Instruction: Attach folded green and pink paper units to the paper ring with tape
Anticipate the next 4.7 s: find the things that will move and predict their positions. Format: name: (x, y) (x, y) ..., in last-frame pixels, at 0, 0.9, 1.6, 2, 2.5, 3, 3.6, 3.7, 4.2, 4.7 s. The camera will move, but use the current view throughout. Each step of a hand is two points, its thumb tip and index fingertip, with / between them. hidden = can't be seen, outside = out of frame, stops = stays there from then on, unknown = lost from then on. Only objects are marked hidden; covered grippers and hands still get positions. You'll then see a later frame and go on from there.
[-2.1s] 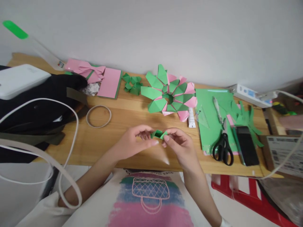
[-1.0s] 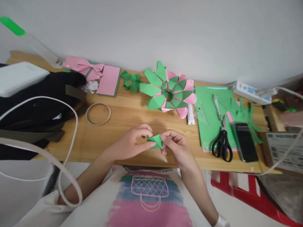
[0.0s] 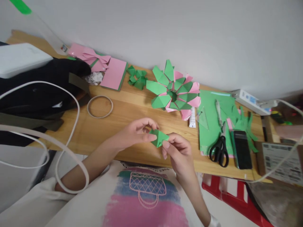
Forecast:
folded green paper unit: (159, 137) (163, 133) (163, 134) (161, 132) (162, 131) (160, 135) (164, 127) (165, 127) (167, 127) (168, 127)
left hand: (159, 137)/(154, 132) (155, 118)/(153, 126) (158, 133)/(157, 141) (157, 137)/(157, 143) (156, 137)/(159, 148) (161, 145)/(159, 151) (160, 134)/(159, 142) (160, 134)/(160, 142) (162, 137)/(161, 144) (162, 135)/(162, 144)
right hand: (161, 141)/(163, 147) (171, 143)/(166, 141) (169, 142)/(164, 141) (163, 140)/(161, 139) (161, 139)/(162, 139) (159, 141)/(163, 138) (164, 140)/(164, 141) (164, 139)/(166, 141) (166, 136)/(169, 137) (165, 137)/(169, 139)

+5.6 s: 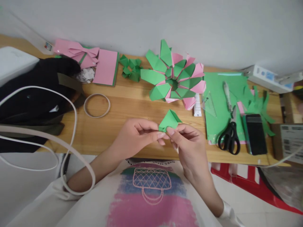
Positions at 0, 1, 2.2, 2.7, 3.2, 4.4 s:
folded green paper unit: (169, 121) (172, 121) (141, 112) stops
thin roll of white tape: (97, 105) (97, 105) (97, 105) (122, 120) (116, 127) (143, 180)
left hand: (165, 134)/(167, 139) (163, 131)/(168, 138) (116, 117)/(118, 120) (115, 128)/(117, 130) (118, 141)/(125, 143) (146, 181)/(147, 145)
right hand: (166, 128)/(171, 135) (168, 129)/(173, 136) (142, 114)/(146, 125) (135, 128)/(134, 114) (129, 139)/(128, 126) (225, 143)/(228, 150)

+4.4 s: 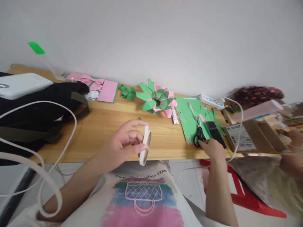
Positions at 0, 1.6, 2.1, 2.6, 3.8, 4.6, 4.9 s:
folded green paper unit: (139, 119) (139, 119) (139, 119) (139, 119) (139, 119) (131, 123) (132, 121)
thin roll of white tape: (145, 146) (138, 142) (140, 145) (137, 146) (100, 125) stops
black-handled scissors: (199, 132) (189, 145) hidden hidden (162, 126) stops
small piece of white tape: hidden hidden hidden hidden (137, 125) (139, 113) (141, 112)
left hand: (147, 146)/(146, 127) (148, 137)/(153, 113) (150, 143)/(159, 119) (143, 141)/(142, 137) (133, 130)/(136, 124) (129, 127)/(125, 127) (133, 128)/(122, 126)
right hand: (198, 141)/(201, 147) (204, 169)/(190, 154) unknown

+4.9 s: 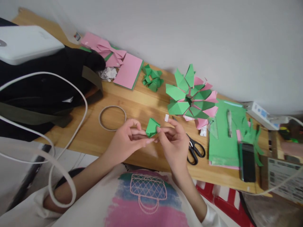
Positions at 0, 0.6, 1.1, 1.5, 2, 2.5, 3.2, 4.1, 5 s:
folded green paper unit: (152, 127) (167, 126) (169, 126) (169, 123) (162, 118) (173, 123) hidden hidden hidden
black-handled scissors: (193, 146) (193, 146) (193, 146) (193, 146) (193, 146) (193, 146) (185, 147) (231, 156) (242, 152)
green and pink paper flower ring: (189, 100) (189, 100) (189, 100) (189, 100) (189, 100) (189, 100) (192, 94) (192, 123) (196, 112)
small piece of white tape: (167, 118) (165, 135) (165, 136) (162, 133) (159, 127) (167, 132) hidden hidden hidden
left hand: (152, 138)/(138, 132) (164, 136)/(152, 131) (163, 137)/(156, 133) (163, 133)/(154, 134) (154, 128)/(150, 128) (166, 131)/(154, 130) (204, 119)/(212, 107) (182, 154)/(192, 139) (173, 117)/(181, 109)
right hand: (158, 130)/(164, 122) (171, 139)/(171, 144) (169, 136)/(170, 142) (167, 134)/(170, 139) (161, 135)/(171, 139) (175, 132)/(173, 146) (189, 158)/(185, 149) (222, 166)/(224, 163) (196, 151)/(191, 147)

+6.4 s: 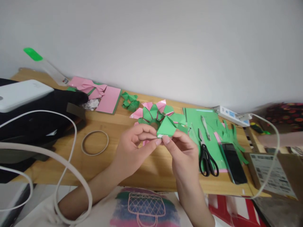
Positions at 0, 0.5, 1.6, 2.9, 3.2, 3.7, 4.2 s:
folded green paper unit: (166, 128) (166, 132) (160, 152) (158, 147) (154, 145) stops
small piece of white tape: (160, 136) (162, 142) (165, 147) (161, 149) hidden hidden hidden
left hand: (160, 140)/(156, 137) (160, 140)/(163, 145) (161, 153)/(161, 157) (156, 147)/(160, 156) (158, 151)/(160, 159) (155, 149)/(159, 156) (156, 149)/(160, 155)
right hand: (164, 137)/(166, 140) (166, 139)/(164, 148) (166, 149)/(163, 145) (164, 155)/(164, 153) (161, 155)/(162, 156) (161, 154)/(162, 156) (163, 152)/(163, 157)

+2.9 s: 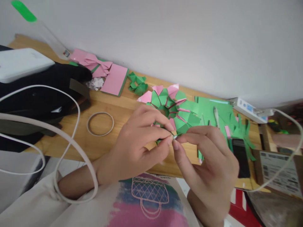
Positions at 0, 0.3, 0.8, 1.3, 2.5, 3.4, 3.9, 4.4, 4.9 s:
left hand: (170, 135)/(174, 145) (171, 139)/(173, 148) (168, 136)/(172, 144) (168, 136)/(173, 144) (169, 135)/(174, 144) (168, 139)/(169, 152) (163, 134)/(167, 145) (167, 141)/(167, 150) (166, 139)/(172, 145)
right hand: (176, 144)/(177, 142) (173, 144)/(174, 145) (173, 143)/(174, 145) (175, 140)/(176, 146) (176, 141)/(183, 141) (172, 145)/(176, 143) (170, 145)/(170, 154) (171, 144)/(171, 157) (172, 145)/(173, 156)

